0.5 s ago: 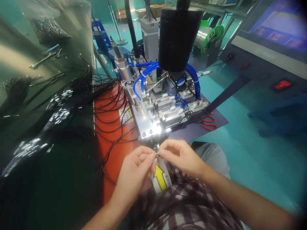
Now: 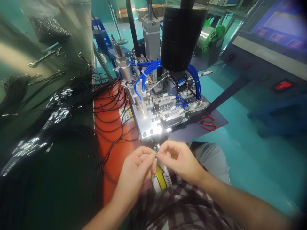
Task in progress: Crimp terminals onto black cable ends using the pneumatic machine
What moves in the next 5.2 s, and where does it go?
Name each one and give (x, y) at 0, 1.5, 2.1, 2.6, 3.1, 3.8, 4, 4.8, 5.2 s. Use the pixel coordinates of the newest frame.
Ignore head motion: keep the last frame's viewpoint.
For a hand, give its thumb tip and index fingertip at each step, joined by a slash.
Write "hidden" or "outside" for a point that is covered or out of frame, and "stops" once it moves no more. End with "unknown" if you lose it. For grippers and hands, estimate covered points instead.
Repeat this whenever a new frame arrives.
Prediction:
black cable with stripped end: (156, 155) (157, 156) (157, 156) (157, 157) (159, 157) (159, 157) (159, 154) (159, 146) (159, 146)
left hand: (156, 152)/(154, 158) (160, 155)/(156, 161) (157, 154)/(157, 161) (157, 154)/(157, 161) (159, 156)/(157, 163) (161, 155)/(159, 162) (158, 157)/(157, 157) (150, 157)/(157, 148) (149, 157)/(157, 147)
right hand: (157, 155)/(160, 157) (159, 155)/(163, 159) (157, 158)/(161, 160) (159, 157)/(163, 161) (160, 152)/(168, 161) (160, 155)/(166, 162) (163, 150)/(168, 157) (161, 143)/(166, 148) (161, 143)/(166, 148)

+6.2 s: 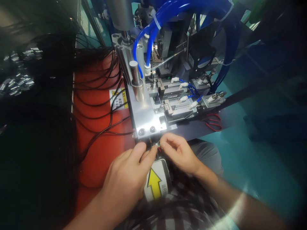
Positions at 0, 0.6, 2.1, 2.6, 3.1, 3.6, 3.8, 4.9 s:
right hand: (160, 144)/(166, 151) (160, 144)/(165, 151) (162, 144)/(165, 149) (163, 146)/(165, 149) (159, 147)/(164, 151) (160, 145)/(164, 149) (161, 143)/(164, 149) (160, 141)/(161, 146)

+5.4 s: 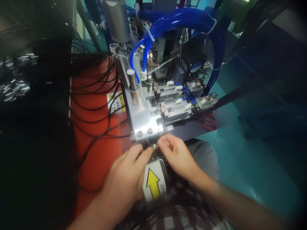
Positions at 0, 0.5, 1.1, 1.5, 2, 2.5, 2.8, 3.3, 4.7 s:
black cable with stripped end: (155, 147) (155, 149) (155, 147) (154, 148) (154, 149) (144, 154) (155, 150) (153, 151) (122, 162)
left hand: (143, 161)/(152, 150) (144, 163)/(152, 151) (142, 161)/(152, 151) (136, 161)/(148, 151) (135, 160)/(148, 150) (126, 163)/(138, 157) (141, 164)/(151, 152) (139, 162)/(151, 153) (99, 193)/(109, 171)
right hand: (158, 142)/(159, 148) (160, 151)/(161, 156) (158, 145)/(162, 152) (158, 142)/(162, 152) (158, 143)/(162, 152) (158, 145)/(163, 152) (159, 146)/(164, 153) (155, 147)/(162, 152) (162, 142)/(163, 153)

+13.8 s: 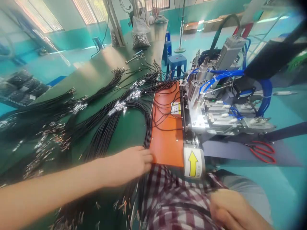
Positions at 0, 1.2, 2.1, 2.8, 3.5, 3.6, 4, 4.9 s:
black cable with stripped end: hidden (175, 163) (198, 145) (200, 146) (199, 144) stops
left hand: (143, 165)/(147, 172) (159, 151)/(159, 157) (201, 143)/(197, 152) (201, 145)/(198, 153) (200, 145)/(195, 149) (199, 143)/(197, 146) (200, 144)/(197, 145) (200, 142)/(195, 145)

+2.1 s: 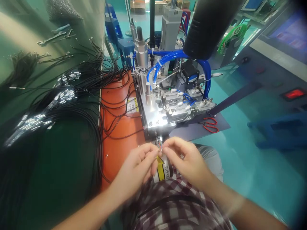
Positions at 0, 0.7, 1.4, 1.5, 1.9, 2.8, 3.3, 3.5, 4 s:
left hand: (161, 149)/(160, 160) (162, 152)/(161, 161) (161, 151)/(157, 158) (160, 150)/(159, 152) (160, 152)/(158, 152) (160, 149)/(157, 152) (159, 148)/(156, 151) (159, 148)/(155, 150) (161, 153)/(159, 155)
right hand: (165, 149)/(163, 152) (165, 150)/(167, 158) (164, 151)/(165, 155) (164, 150)/(166, 155) (164, 150)/(165, 154) (163, 151)/(164, 156) (167, 156)/(158, 153) (167, 157)/(159, 156) (162, 150)/(164, 154)

